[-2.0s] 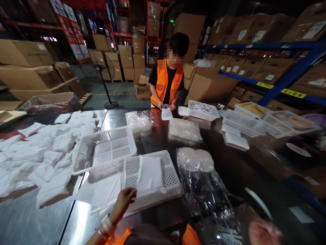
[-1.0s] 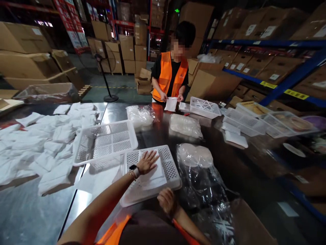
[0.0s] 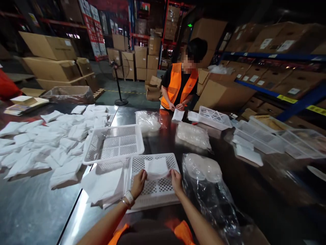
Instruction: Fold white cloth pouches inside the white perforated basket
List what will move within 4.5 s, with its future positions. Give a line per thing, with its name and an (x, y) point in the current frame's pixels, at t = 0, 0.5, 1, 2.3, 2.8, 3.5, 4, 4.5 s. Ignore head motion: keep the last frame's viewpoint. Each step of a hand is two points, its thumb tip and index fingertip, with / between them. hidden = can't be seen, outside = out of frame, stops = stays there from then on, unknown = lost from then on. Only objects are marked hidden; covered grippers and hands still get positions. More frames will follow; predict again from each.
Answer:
white cloth pouch: (156, 168) (158, 170) (156, 169) (159, 167) (88, 146) hidden hidden hidden
white cloth pouch: hidden hidden hidden hidden hidden (119, 185) (138, 171) (146, 169)
left hand: (146, 172)/(148, 178) (153, 182)/(155, 179) (145, 169)/(147, 173) (155, 170)/(156, 162) (94, 157)/(95, 152) (119, 172)/(121, 171) (142, 169)/(143, 167) (144, 183)/(151, 176)
right hand: (172, 169)/(170, 175) (173, 167)/(170, 173) (169, 165)/(167, 170) (165, 169)/(165, 164) (156, 170)/(148, 173) (172, 180)/(170, 180) (204, 191)/(202, 190) (202, 182)/(195, 179)

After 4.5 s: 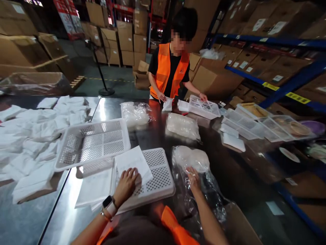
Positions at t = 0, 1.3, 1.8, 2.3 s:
white cloth pouch: (133, 167) (136, 170) (136, 173) (142, 168)
round translucent pad: hidden (158, 187) (142, 188) hidden
left hand: (130, 183)/(139, 174) (132, 180)/(135, 181) (128, 187)/(139, 179) (130, 186)/(130, 184)
right hand: (190, 173)/(184, 170) (157, 197)/(157, 190) (141, 190)/(138, 194) (135, 183)/(134, 183)

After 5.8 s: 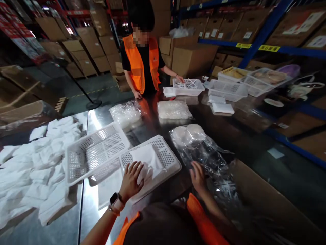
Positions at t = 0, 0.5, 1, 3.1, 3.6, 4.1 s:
white cloth pouch: (146, 163) (145, 161) (144, 161) (142, 176) (144, 165) (142, 165)
left hand: (141, 177)/(143, 166) (134, 180)/(139, 178) (139, 181)/(140, 176) (130, 170)/(131, 176) (136, 175)/(143, 169) (130, 170)/(135, 175)
right hand: (192, 171)/(188, 165) (155, 161)/(156, 155) (152, 162)/(154, 156) unknown

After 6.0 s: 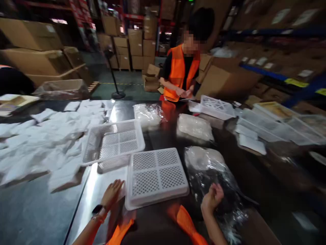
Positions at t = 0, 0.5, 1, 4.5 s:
white cloth pouch: (111, 185) (134, 180) (149, 176) (154, 165)
left hand: (117, 192)/(125, 183) (128, 171)/(128, 174) (152, 190)/(159, 181) (146, 180)/(144, 178)

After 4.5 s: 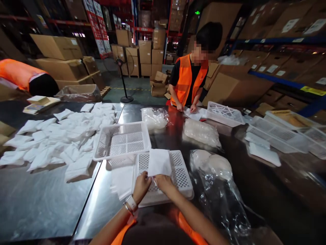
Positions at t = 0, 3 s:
left hand: (151, 178)/(149, 177) (151, 165)/(154, 169)
right hand: (154, 176)/(154, 177) (172, 167)/(171, 172)

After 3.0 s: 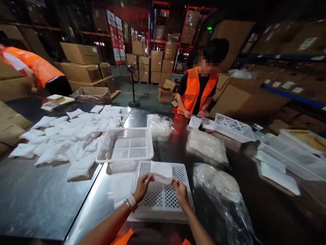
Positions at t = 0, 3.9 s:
left hand: (151, 174)/(153, 179) (146, 192)/(152, 196)
right hand: (173, 179)/(171, 185) (215, 208)/(211, 208)

